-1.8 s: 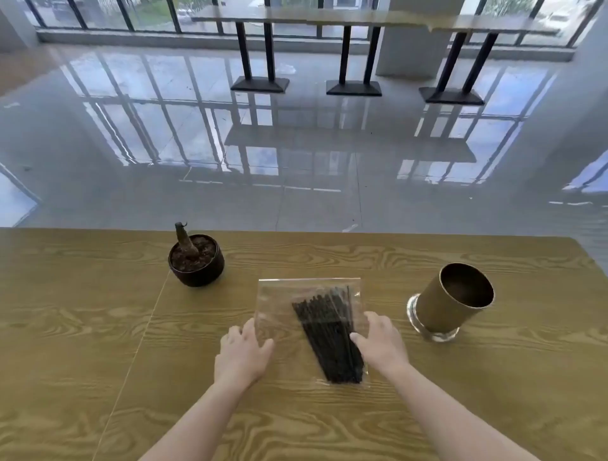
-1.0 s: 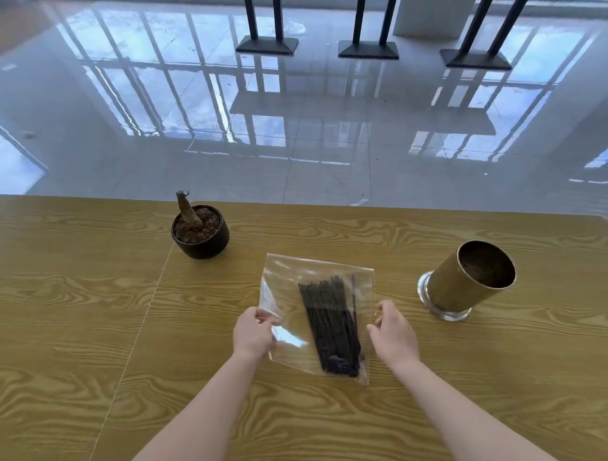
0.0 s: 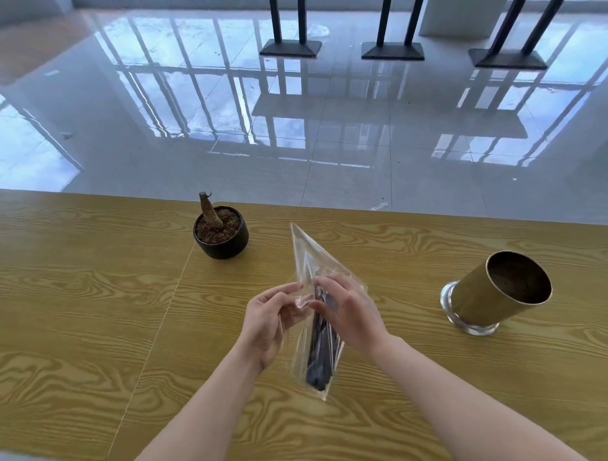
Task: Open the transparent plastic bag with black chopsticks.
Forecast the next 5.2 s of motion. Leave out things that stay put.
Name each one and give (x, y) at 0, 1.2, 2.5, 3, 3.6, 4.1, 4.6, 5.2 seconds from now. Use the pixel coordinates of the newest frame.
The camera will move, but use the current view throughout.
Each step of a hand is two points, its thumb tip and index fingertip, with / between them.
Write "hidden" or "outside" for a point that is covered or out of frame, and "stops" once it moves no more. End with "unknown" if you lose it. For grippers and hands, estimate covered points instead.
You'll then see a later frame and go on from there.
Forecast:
transparent plastic bag: (321, 309) (320, 298) (318, 284) (339, 267) (330, 254) (327, 248) (320, 234) (317, 223)
bundle of black chopsticks: (322, 337) (314, 344) (326, 318) (351, 306) (345, 301) (330, 303) (317, 270) (336, 249)
left hand: (296, 298)/(303, 290) (315, 281)/(312, 278) (288, 258)/(305, 266) (355, 380)/(319, 289) (292, 241)/(306, 248) (294, 235)/(306, 243) (245, 234)/(261, 241) (257, 220)/(279, 226)
right hand: (313, 301)/(317, 277) (339, 273)/(336, 277) (374, 257)/(367, 261) (364, 202)/(361, 204) (399, 175)/(399, 173) (337, 216)/(356, 206) (424, 169)/(420, 182) (413, 158)/(417, 143)

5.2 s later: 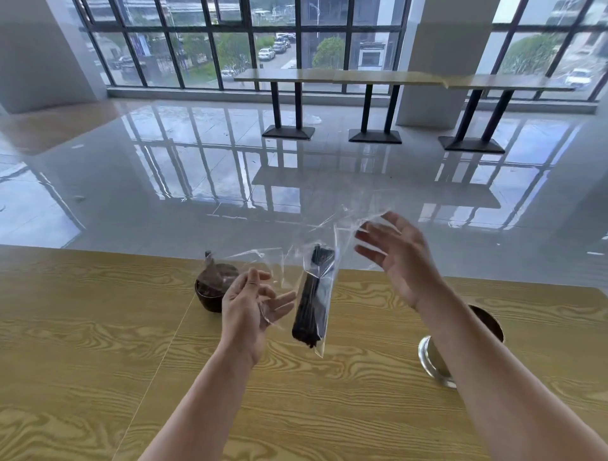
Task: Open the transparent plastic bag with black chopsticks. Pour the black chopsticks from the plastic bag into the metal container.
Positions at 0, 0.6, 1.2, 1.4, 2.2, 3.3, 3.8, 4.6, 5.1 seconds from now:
transparent plastic bag: (299, 276) (283, 295) (285, 302) (279, 287) (270, 287) (329, 290) (348, 256) (404, 236) (373, 266)
bundle of black chopsticks: (313, 297) (299, 326) (316, 327) (309, 316) (300, 315) (366, 311) (378, 303) (390, 286) (386, 287)
left hand: (253, 273)/(270, 278) (244, 283)/(260, 287) (324, 358)/(287, 324) (304, 356)/(281, 318) (288, 368)/(287, 337) (319, 308)/(333, 304) (339, 282)/(339, 273) (376, 291)/(371, 290) (337, 274)/(346, 270)
right hand: (367, 229)/(373, 218) (324, 295)/(328, 310) (335, 269)/(335, 279) (348, 258)/(349, 262) (369, 294)/(361, 297) (385, 278)/(380, 272) (404, 313)/(397, 268) (388, 343)/(402, 293) (422, 330)/(419, 300)

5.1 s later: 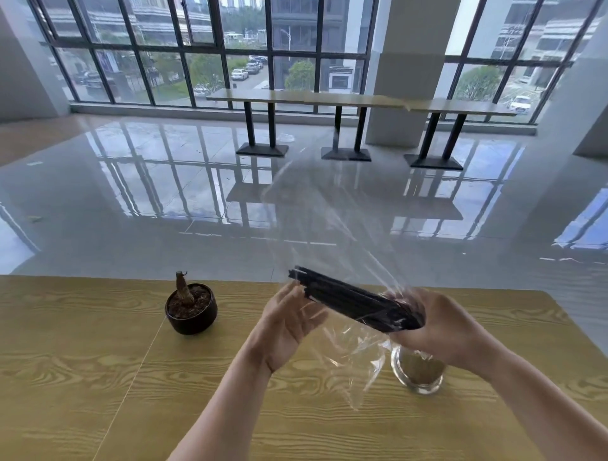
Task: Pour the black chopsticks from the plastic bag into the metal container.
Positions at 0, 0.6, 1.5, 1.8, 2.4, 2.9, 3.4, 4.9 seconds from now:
transparent plastic bag: (342, 280) (335, 285) (333, 264) (346, 266) (347, 271) (420, 303) (538, 354) (572, 327)
bundle of black chopsticks: (354, 300) (344, 291) (331, 287) (327, 288) (323, 288) (422, 352) (529, 412) (578, 390)
left hand: (308, 290)/(318, 285) (298, 280)/(301, 261) (299, 255)/(291, 246) (293, 254)/(287, 250) (322, 260)/(306, 248) (385, 305)/(370, 295) (454, 321)/(455, 325) (514, 334)/(530, 347)
right hand: (389, 339)/(384, 311) (413, 258)/(410, 252) (426, 263)/(424, 248) (404, 305)/(403, 294) (415, 317)/(423, 295) (522, 312)/(516, 305) outside outside

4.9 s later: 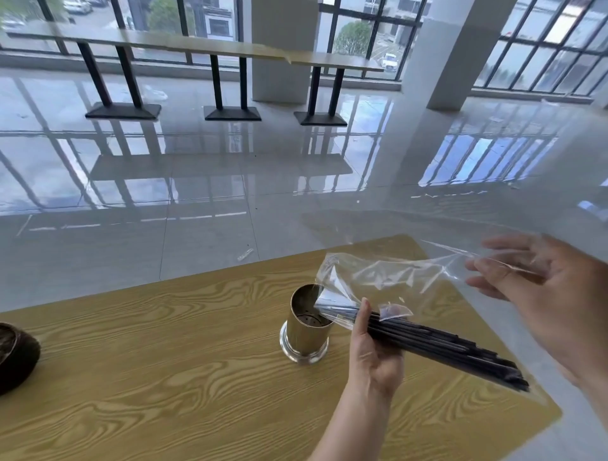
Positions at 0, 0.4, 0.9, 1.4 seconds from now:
transparent plastic bag: (413, 290) (411, 279) (401, 270) (381, 251)
bundle of black chopsticks: (423, 342) (417, 329) (407, 304) (322, 309)
left hand: (374, 299)/(385, 311) (371, 290)/(378, 302) (356, 280)/(367, 286) (344, 279)/(364, 284)
right hand: (499, 255)/(487, 237) (504, 320)/(504, 269) (530, 296)/(502, 283) (479, 226)/(463, 225)

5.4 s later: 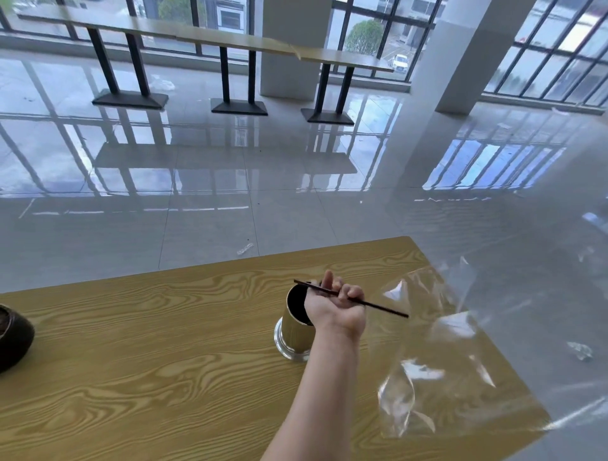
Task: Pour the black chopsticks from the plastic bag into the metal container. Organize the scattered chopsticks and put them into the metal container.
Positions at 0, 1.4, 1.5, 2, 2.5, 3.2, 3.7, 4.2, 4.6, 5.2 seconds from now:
transparent plastic bag: hidden (195, 405) (181, 411) (156, 438) (78, 437) stops
bundle of black chopsticks: (299, 304) (299, 304) (299, 304) (299, 304) (299, 304) (289, 310) (304, 312) (301, 321) stops
single black chopstick: hidden (142, 292) (127, 292) (114, 317) (167, 352) (202, 388) (162, 399) (202, 352) (271, 326) (326, 300)
metal cylindrical container: (297, 323) (297, 323) (297, 323) (297, 323) (297, 323) (278, 323) (295, 323) (288, 333) stops

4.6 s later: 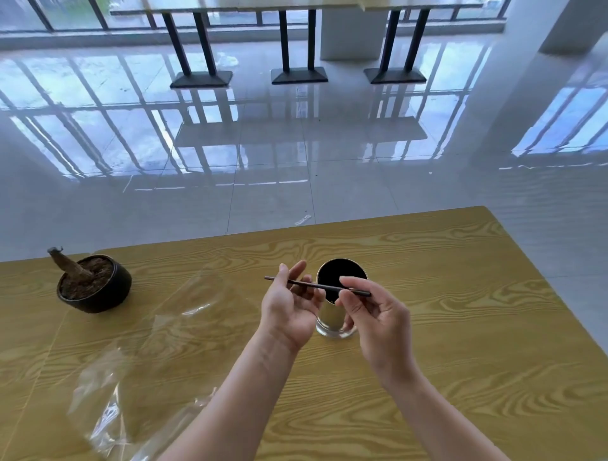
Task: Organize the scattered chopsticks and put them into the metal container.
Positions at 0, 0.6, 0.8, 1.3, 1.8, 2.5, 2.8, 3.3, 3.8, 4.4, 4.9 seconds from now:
bundle of black chopsticks: (342, 278) (342, 278) (342, 278) (342, 278) (345, 274) (339, 260) stops
single black chopstick: (317, 285) (376, 264) (369, 263) hidden hidden hidden hidden hidden hidden hidden hidden
left hand: (287, 264)/(313, 265) (344, 303)/(327, 265) (348, 305)/(332, 269) (348, 302)/(335, 269) (341, 284)/(345, 284) (336, 272)/(319, 247) (336, 270)/(336, 256) (344, 262)/(347, 255) (334, 261)/(326, 245) (329, 250)/(328, 248) (328, 252)/(329, 249)
right hand: (343, 296)/(344, 278) (383, 251)/(382, 258) (375, 254)/(376, 256) (389, 301)/(383, 273) (349, 287)/(346, 277) (355, 265)/(366, 239) (358, 269)/(366, 241) (345, 259)/(342, 258) (342, 258)/(347, 233) (337, 235)/(333, 230) (333, 240)/(335, 241)

